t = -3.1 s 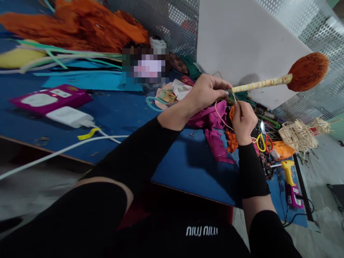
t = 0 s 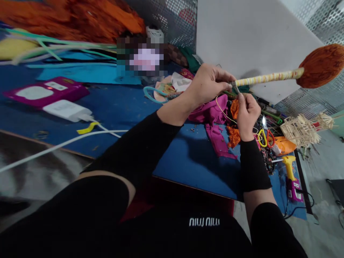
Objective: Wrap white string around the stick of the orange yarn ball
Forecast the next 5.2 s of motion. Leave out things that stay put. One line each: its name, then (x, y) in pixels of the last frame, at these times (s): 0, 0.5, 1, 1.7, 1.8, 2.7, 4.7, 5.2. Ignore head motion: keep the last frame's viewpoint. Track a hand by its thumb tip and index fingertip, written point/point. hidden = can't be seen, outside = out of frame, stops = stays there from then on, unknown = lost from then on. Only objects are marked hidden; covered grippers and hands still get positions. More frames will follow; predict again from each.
stick with orange yarn ball: (248, 81) (243, 94) (242, 106) (245, 110) (245, 108) (247, 99) (242, 110) (237, 95)
white string: (223, 112) (228, 118) (237, 124) (240, 125) (240, 125) hidden (240, 128) (244, 127)
left hand: (228, 86)/(236, 83) (231, 94)/(236, 94) (234, 104)/(239, 103) unknown
right hand: (241, 94)/(234, 101) (242, 96)/(240, 101) (243, 97)/(241, 101) (249, 105)/(249, 99) (252, 106)/(252, 100) unknown

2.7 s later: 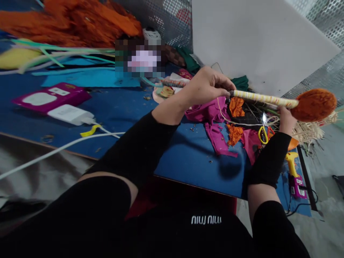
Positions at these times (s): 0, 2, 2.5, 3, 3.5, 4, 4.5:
stick with orange yarn ball: (245, 95) (241, 107) (235, 92) (240, 95) (247, 82) (244, 87) (238, 101)
white string: hidden (240, 125) (244, 125) (237, 117) (227, 107) (227, 106) (236, 115)
left hand: (226, 94)/(235, 92) (234, 105)/(239, 105) (222, 88)/(228, 86) (225, 93)/(228, 93) (229, 89)/(236, 85) (227, 91)/(232, 89) (230, 101)/(234, 100)

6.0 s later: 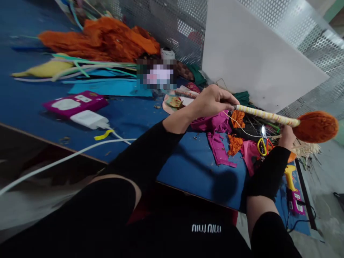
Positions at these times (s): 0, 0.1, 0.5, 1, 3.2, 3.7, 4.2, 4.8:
stick with orange yarn ball: (247, 110) (251, 108) (250, 101) (246, 101) hidden (238, 113) (243, 107) (245, 102)
white string: hidden (250, 130) (235, 117) (234, 115) (243, 128) (252, 117) (245, 123) (228, 118)

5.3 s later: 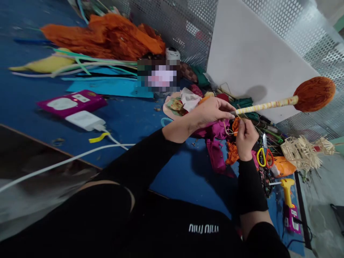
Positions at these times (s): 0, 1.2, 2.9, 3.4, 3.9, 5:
stick with orange yarn ball: (248, 110) (241, 122) (243, 132) (235, 113) (243, 114) (243, 112)
white string: (228, 130) (232, 136) (246, 140) (233, 142) (238, 141) (228, 130)
left hand: (232, 118)/(237, 114) (233, 123)/(235, 123) (234, 127)/(239, 130) (223, 108)/(229, 108) (228, 111)/(235, 110) (229, 113)/(234, 113)
right hand: (242, 121)/(236, 124) (242, 119)/(239, 120) (244, 127)/(242, 126) (286, 132)/(289, 129) (274, 128)/(274, 128) (237, 123)/(230, 124)

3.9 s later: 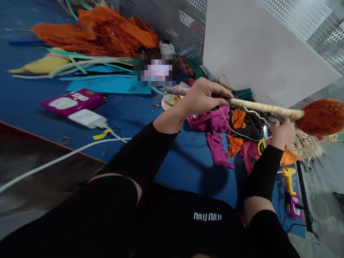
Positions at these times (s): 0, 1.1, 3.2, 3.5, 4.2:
stick with orange yarn ball: (242, 104) (242, 103) (236, 110) (244, 105) (248, 98)
white string: (239, 133) (227, 122) (242, 135) (239, 133) (231, 126)
right hand: (275, 118)/(275, 118) (236, 114)/(230, 116) (303, 123)/(300, 122) unknown

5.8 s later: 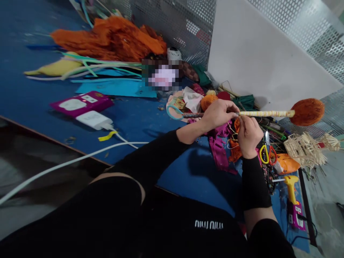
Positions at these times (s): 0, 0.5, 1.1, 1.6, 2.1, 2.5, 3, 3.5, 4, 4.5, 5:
stick with orange yarn ball: (247, 113) (244, 117) (243, 120) (245, 124) (244, 122) (236, 109) (247, 112) (252, 112) (250, 110) (248, 112) (244, 121)
white string: (233, 133) (235, 136) (237, 138) (238, 140) (238, 138) (239, 134) (236, 132) (231, 129) (232, 128) (232, 130) (236, 137)
left hand: (236, 116)/(239, 114) (234, 119)/(239, 118) (233, 119)/(237, 116) (237, 123)/(239, 121) (235, 118)/(239, 118) (222, 103)/(230, 103) (231, 110)/(237, 108) (236, 113)/(242, 112) (234, 112)/(239, 110) (234, 112)/(239, 112) (237, 121)/(238, 121)
right hand: (241, 118)/(236, 119) (244, 117)/(239, 119) (245, 123)/(243, 127) (248, 118)/(244, 122) (251, 121)/(251, 116) (290, 127)/(291, 125) unknown

